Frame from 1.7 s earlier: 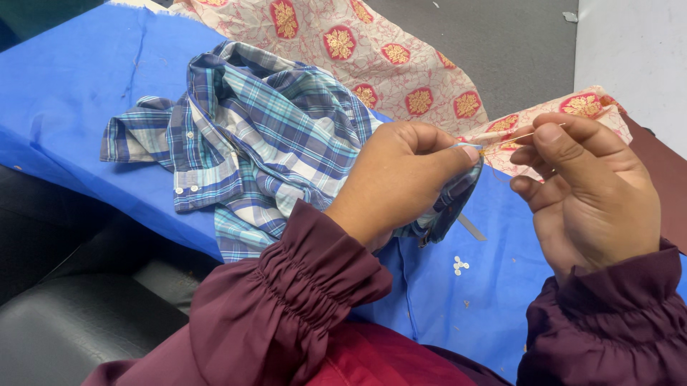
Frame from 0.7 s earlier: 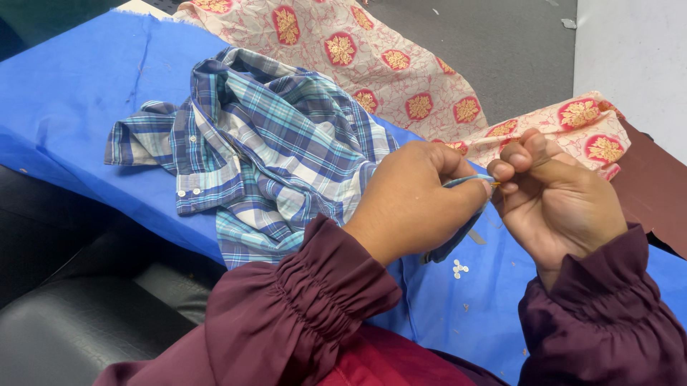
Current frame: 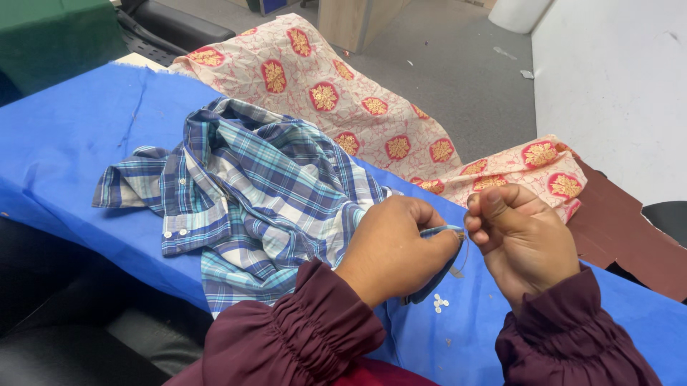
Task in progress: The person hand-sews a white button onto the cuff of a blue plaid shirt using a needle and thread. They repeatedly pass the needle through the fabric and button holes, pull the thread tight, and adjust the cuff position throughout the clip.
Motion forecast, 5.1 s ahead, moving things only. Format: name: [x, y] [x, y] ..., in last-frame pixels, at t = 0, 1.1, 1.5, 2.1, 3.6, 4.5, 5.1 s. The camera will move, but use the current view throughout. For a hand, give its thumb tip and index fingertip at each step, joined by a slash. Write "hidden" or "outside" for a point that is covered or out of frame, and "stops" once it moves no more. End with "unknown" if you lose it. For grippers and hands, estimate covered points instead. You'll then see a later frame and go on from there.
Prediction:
sewing needle with orange thread: [473, 218] [444, 258] [439, 248] [429, 245] [506, 213] [468, 247] [473, 229]
left hand: [455, 235]/[439, 242] [434, 234]/[423, 235] [432, 236]/[419, 237] [427, 251]/[410, 243] [430, 278]/[419, 274] [419, 285]/[403, 282] [402, 204]/[391, 213]
right hand: [496, 190]/[489, 200] [451, 265]/[437, 265] [452, 256]/[442, 260] [432, 253]/[425, 238] [506, 210]/[507, 215] [471, 245]/[472, 248] [482, 234]/[468, 227]

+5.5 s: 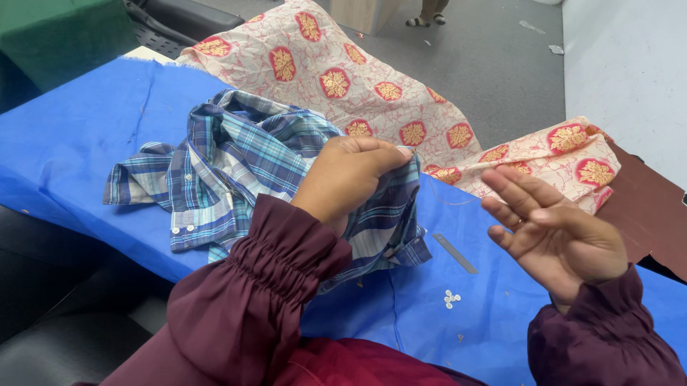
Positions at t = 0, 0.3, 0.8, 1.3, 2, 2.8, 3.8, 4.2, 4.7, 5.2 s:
blue plaid shirt: [279, 180] [278, 181] [274, 178] [271, 181] [262, 180] [257, 183] [267, 190] stops
sewing needle with orange thread: [522, 220] [482, 191] [459, 169] [467, 170] [471, 176] hidden [453, 166] [458, 163] [461, 176] [467, 206]
left hand: [407, 153]/[413, 163] [410, 153]/[420, 157] [441, 155]/[448, 164] [447, 160]/[453, 169] [457, 172]/[462, 156] [471, 200]/[485, 176] [464, 209]/[470, 185] [463, 198]/[463, 183] [450, 213]/[464, 204] [447, 237]/[469, 233]
right hand: [542, 206]/[500, 174] [491, 193]/[477, 187] [466, 183]/[469, 175] [472, 186]/[470, 177] [476, 191]/[473, 183] [496, 190]/[495, 185] [472, 207]/[473, 169] [474, 209]/[474, 192] [489, 194]/[468, 181] [484, 204]/[469, 205]

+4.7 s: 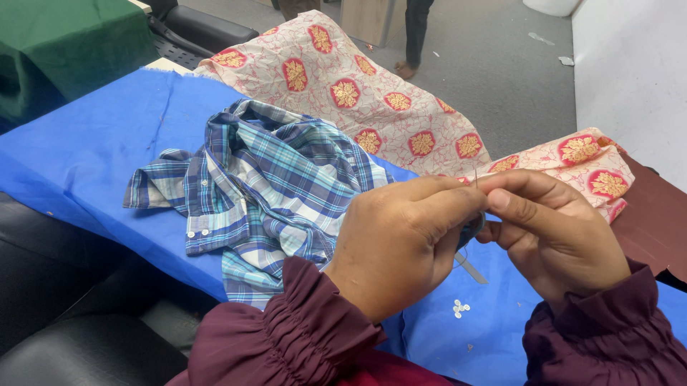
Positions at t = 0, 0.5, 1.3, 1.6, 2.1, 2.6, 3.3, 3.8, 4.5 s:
sewing needle with orange thread: [477, 180] [482, 210] [528, 174] [522, 177] [509, 184] [476, 205] [450, 263] [464, 242] [456, 236]
left hand: [468, 217]/[483, 208] [463, 241]/[487, 238] [467, 197]/[499, 181] [466, 199]/[494, 183] [475, 201]/[492, 182] [466, 223]/[464, 213] [441, 272]/[439, 277] [448, 241]/[455, 247] [444, 227]/[450, 239]
right hand: [505, 199]/[483, 185] [500, 208]/[484, 209] [548, 179]/[560, 173] [540, 190]/[548, 175] [523, 185]/[521, 169] [490, 220]/[491, 207] [469, 276]/[461, 265] [469, 252]/[463, 236] [465, 247]/[455, 234]

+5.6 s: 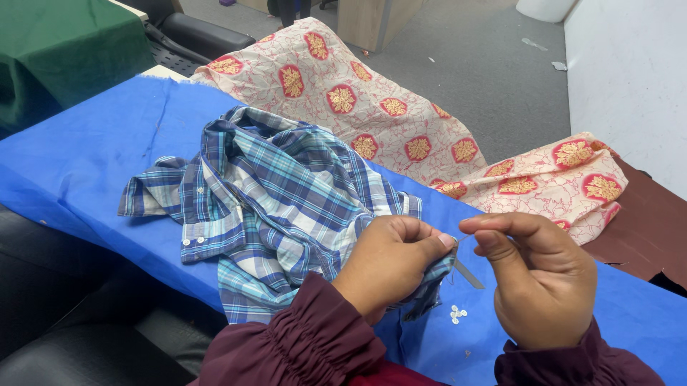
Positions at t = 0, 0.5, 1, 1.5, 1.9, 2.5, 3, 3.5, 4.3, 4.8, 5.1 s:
sewing needle with orange thread: [470, 234] [505, 223] [465, 248] [483, 251] [468, 234] [465, 170] [467, 178] [477, 180] hidden hidden [493, 168]
left hand: [450, 242]/[447, 253] [407, 215]/[400, 224] [377, 198]/[372, 199] [389, 224]/[395, 227] [408, 224]/[410, 226] [450, 168]/[455, 172] [461, 170]/[461, 170] [470, 186]/[469, 176] [476, 213]/[493, 187] [470, 209]/[476, 181] [475, 214]/[484, 189]
right hand: [484, 234]/[482, 226] [516, 222]/[511, 218] [470, 249]/[468, 246] [485, 252]/[486, 253] [472, 242]/[467, 231] [474, 185]/[477, 169] [471, 192]/[475, 180] [480, 196]/[480, 187] [501, 204]/[504, 200] [492, 219]/[488, 186] [503, 199]/[528, 185]

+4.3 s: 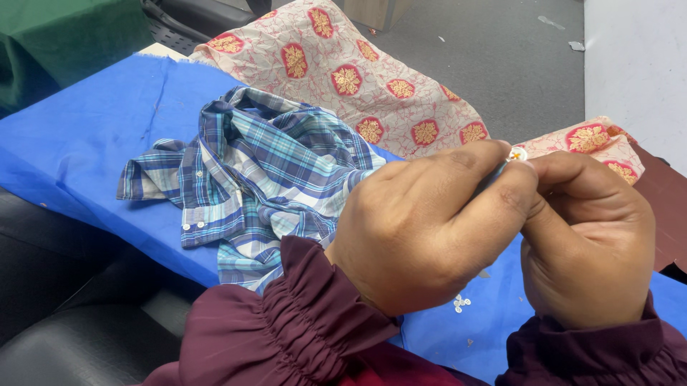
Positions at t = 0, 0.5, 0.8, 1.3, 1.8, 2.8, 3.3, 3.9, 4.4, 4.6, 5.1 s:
sewing needle with orange thread: hidden hidden [510, 152] [523, 173] [590, 140] [561, 157] [537, 165] [496, 188] [468, 226] [468, 229] [468, 232]
left hand: [492, 199]/[512, 170] [485, 193]/[494, 163] [490, 199]/[502, 172] [501, 211]/[513, 194] [492, 212]/[510, 188] [488, 209]/[513, 183] [490, 210]/[506, 190] [480, 222]/[495, 207] [465, 259]/[466, 250] [463, 266]/[466, 257] [457, 247]/[456, 245]
right hand: [516, 191]/[519, 186] [506, 206]/[503, 171] [519, 185]/[547, 169] [552, 174]/[529, 167] [609, 130]/[604, 143] [585, 152]/[580, 151] [573, 157]/[565, 153] [519, 183]/[504, 180] [485, 221]/[469, 211] [484, 226]/[469, 219] [484, 226]/[470, 222]

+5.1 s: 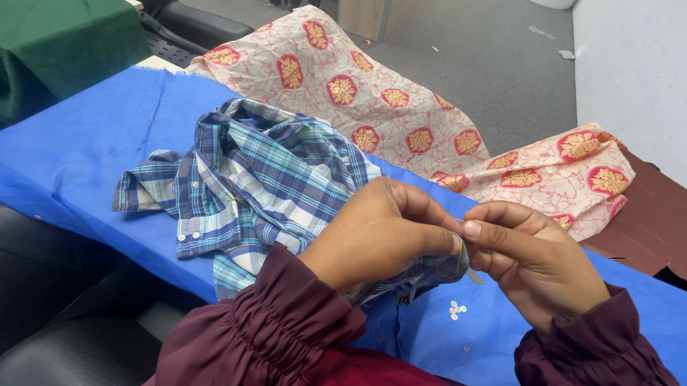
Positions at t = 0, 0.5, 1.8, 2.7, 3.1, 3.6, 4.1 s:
sewing needle with orange thread: [463, 231] [450, 230] [448, 219] [463, 225] [489, 238] [442, 256] [434, 264]
left hand: [451, 244]/[450, 242] [444, 223]/[438, 224] [437, 208]/[437, 216] [443, 220]/[438, 225] [411, 200]/[408, 202] [385, 191]/[382, 196] [397, 219]/[388, 215]
right hand: [478, 224]/[465, 222] [456, 244]/[449, 225] [472, 221]/[478, 190] [494, 214]/[493, 209] [515, 211]/[504, 214] [447, 264]/[450, 269] [439, 264]/[441, 267]

